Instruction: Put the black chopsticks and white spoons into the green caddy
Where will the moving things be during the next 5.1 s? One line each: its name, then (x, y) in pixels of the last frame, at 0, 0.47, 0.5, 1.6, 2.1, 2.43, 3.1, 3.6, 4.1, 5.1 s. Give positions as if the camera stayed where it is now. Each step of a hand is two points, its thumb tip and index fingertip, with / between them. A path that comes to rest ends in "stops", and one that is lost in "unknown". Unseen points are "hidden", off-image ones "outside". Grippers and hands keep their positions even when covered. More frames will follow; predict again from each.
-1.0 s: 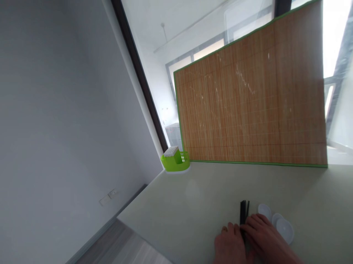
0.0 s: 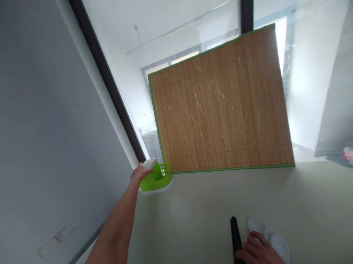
green utensil caddy: (155, 178) (179, 177) (183, 176) (245, 192) (239, 194) stops
pair of black chopsticks: hidden hidden hidden hidden hidden hidden hidden hidden (237, 255) (217, 231)
left hand: (153, 167)/(148, 164) (174, 164)/(164, 160) (177, 164)/(168, 159) (240, 195)/(226, 183) (228, 199)/(221, 196) (228, 201)/(223, 193) outside/(234, 263) outside outside (219, 240)/(222, 232)
right hand: (241, 256)/(241, 259) (242, 261)/outside (242, 262)/outside (242, 260)/outside (244, 259)/outside (245, 257)/(241, 263) outside (247, 263)/outside (248, 263)/outside (224, 263)/(221, 257)

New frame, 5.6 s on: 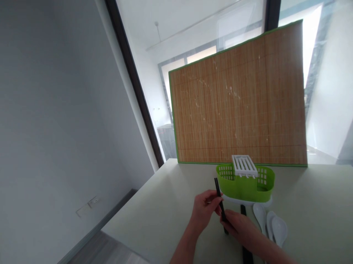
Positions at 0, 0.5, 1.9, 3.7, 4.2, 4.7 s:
pair of black chopsticks: (221, 205) (223, 207) (232, 167) stops
pair of black chopsticks: hidden hidden hidden (244, 232) (245, 229) (216, 222)
left hand: (221, 198)/(223, 196) (223, 194)/(225, 192) (232, 160)/(230, 160) (244, 251)/(240, 240) (246, 254)/(246, 250) (217, 223)/(219, 225)
right hand: (224, 221)/(223, 223) (226, 223)/(224, 225) (240, 217)/(234, 216) (246, 211)/(242, 207) (247, 209)/(243, 205) (241, 214)/(237, 209)

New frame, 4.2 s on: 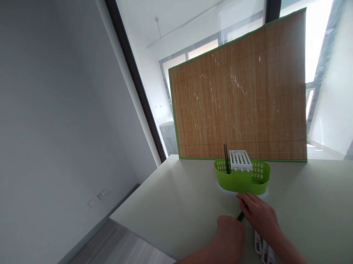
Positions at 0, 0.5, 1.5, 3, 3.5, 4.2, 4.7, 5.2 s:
pair of black chopsticks: (239, 219) (211, 211) (216, 197) (223, 159) (226, 160) stops
pair of black chopsticks: hidden (231, 235) (231, 235) (231, 235) (231, 235) (231, 235) (214, 214) (226, 200)
left hand: (239, 239)/(239, 236) (212, 212)/(214, 214) (215, 190)/(217, 185) (229, 154)/(224, 156) (228, 154)/(227, 155) (226, 230)/(227, 227) (208, 227)/(208, 222) (229, 217)/(230, 217)
right hand: (242, 200)/(238, 197) (234, 205)/(232, 200) (221, 212)/(218, 215) (228, 212)/(222, 209) (228, 208)/(223, 207) (237, 197)/(235, 193) (234, 199)/(232, 197) (226, 204)/(224, 209)

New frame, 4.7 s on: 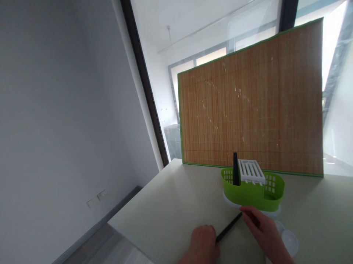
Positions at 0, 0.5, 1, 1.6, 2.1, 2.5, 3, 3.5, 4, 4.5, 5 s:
pair of black chopsticks: (224, 232) (238, 220) (239, 217) (228, 222) (211, 144) (228, 165) (231, 169) stops
left hand: (214, 245)/(213, 238) (238, 236)/(240, 236) (238, 202)/(238, 193) (229, 209)/(231, 206) (209, 134)/(208, 131) (230, 153)/(228, 155) (237, 161)/(233, 163) (238, 162)/(234, 165) (221, 157)/(221, 159) (215, 185)/(216, 192) (219, 190)/(220, 198)
right hand: (244, 215)/(241, 212) (236, 220)/(233, 225) (238, 223)/(234, 224) (228, 235)/(228, 239) (236, 226)/(231, 226) (231, 234)/(228, 238) (232, 233)/(229, 238) (233, 234)/(229, 238) (267, 212)/(264, 214) (269, 213)/(270, 216) (269, 214)/(269, 218)

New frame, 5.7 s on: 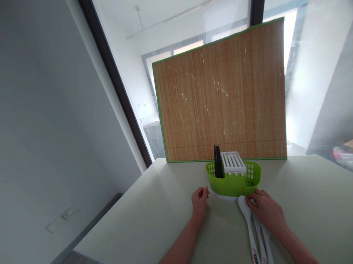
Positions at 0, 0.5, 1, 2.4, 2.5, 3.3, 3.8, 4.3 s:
white plastic spoon: (249, 221) (243, 216) (242, 217) (212, 152) (213, 157) (213, 166) stops
white plastic spoon: (258, 230) (258, 230) (258, 230) (258, 230) (258, 230) (258, 230) (258, 230) (256, 221)
left hand: (207, 187)/(208, 195) (210, 189)/(211, 197) (213, 190)/(213, 199) (208, 138)/(207, 138) (209, 144)/(208, 145) (212, 158)/(211, 154) (218, 195)/(222, 188) (224, 201)/(229, 197)
right hand: (247, 197)/(248, 203) (243, 196)/(242, 195) (243, 198)/(242, 194) (252, 196)/(248, 189) (253, 195)/(249, 189) (255, 192)/(251, 186) (258, 199)/(258, 199) (258, 207)/(256, 208)

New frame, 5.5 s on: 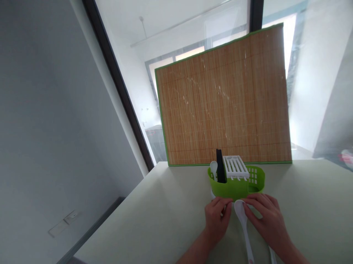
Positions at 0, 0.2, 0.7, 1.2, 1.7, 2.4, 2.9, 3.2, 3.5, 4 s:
white plastic spoon: (244, 224) (244, 223) (245, 226) (215, 159) (215, 167) stops
left hand: (229, 206)/(233, 202) (235, 207)/(238, 200) (239, 205)/(240, 203) (207, 150)/(206, 147) (214, 160)/(211, 161) (215, 160)/(211, 163) (212, 165)/(211, 161) (216, 191)/(217, 193) (220, 200)/(220, 203) (222, 201)/(221, 205)
right hand: (245, 206)/(243, 202) (247, 206)/(245, 200) (248, 209)/(244, 202) (259, 204)/(254, 197) (258, 201)/(254, 196) (257, 200)/(254, 196) (264, 196)/(261, 194) (273, 203)/(273, 208) (267, 215)/(271, 225) (266, 220)/(273, 230)

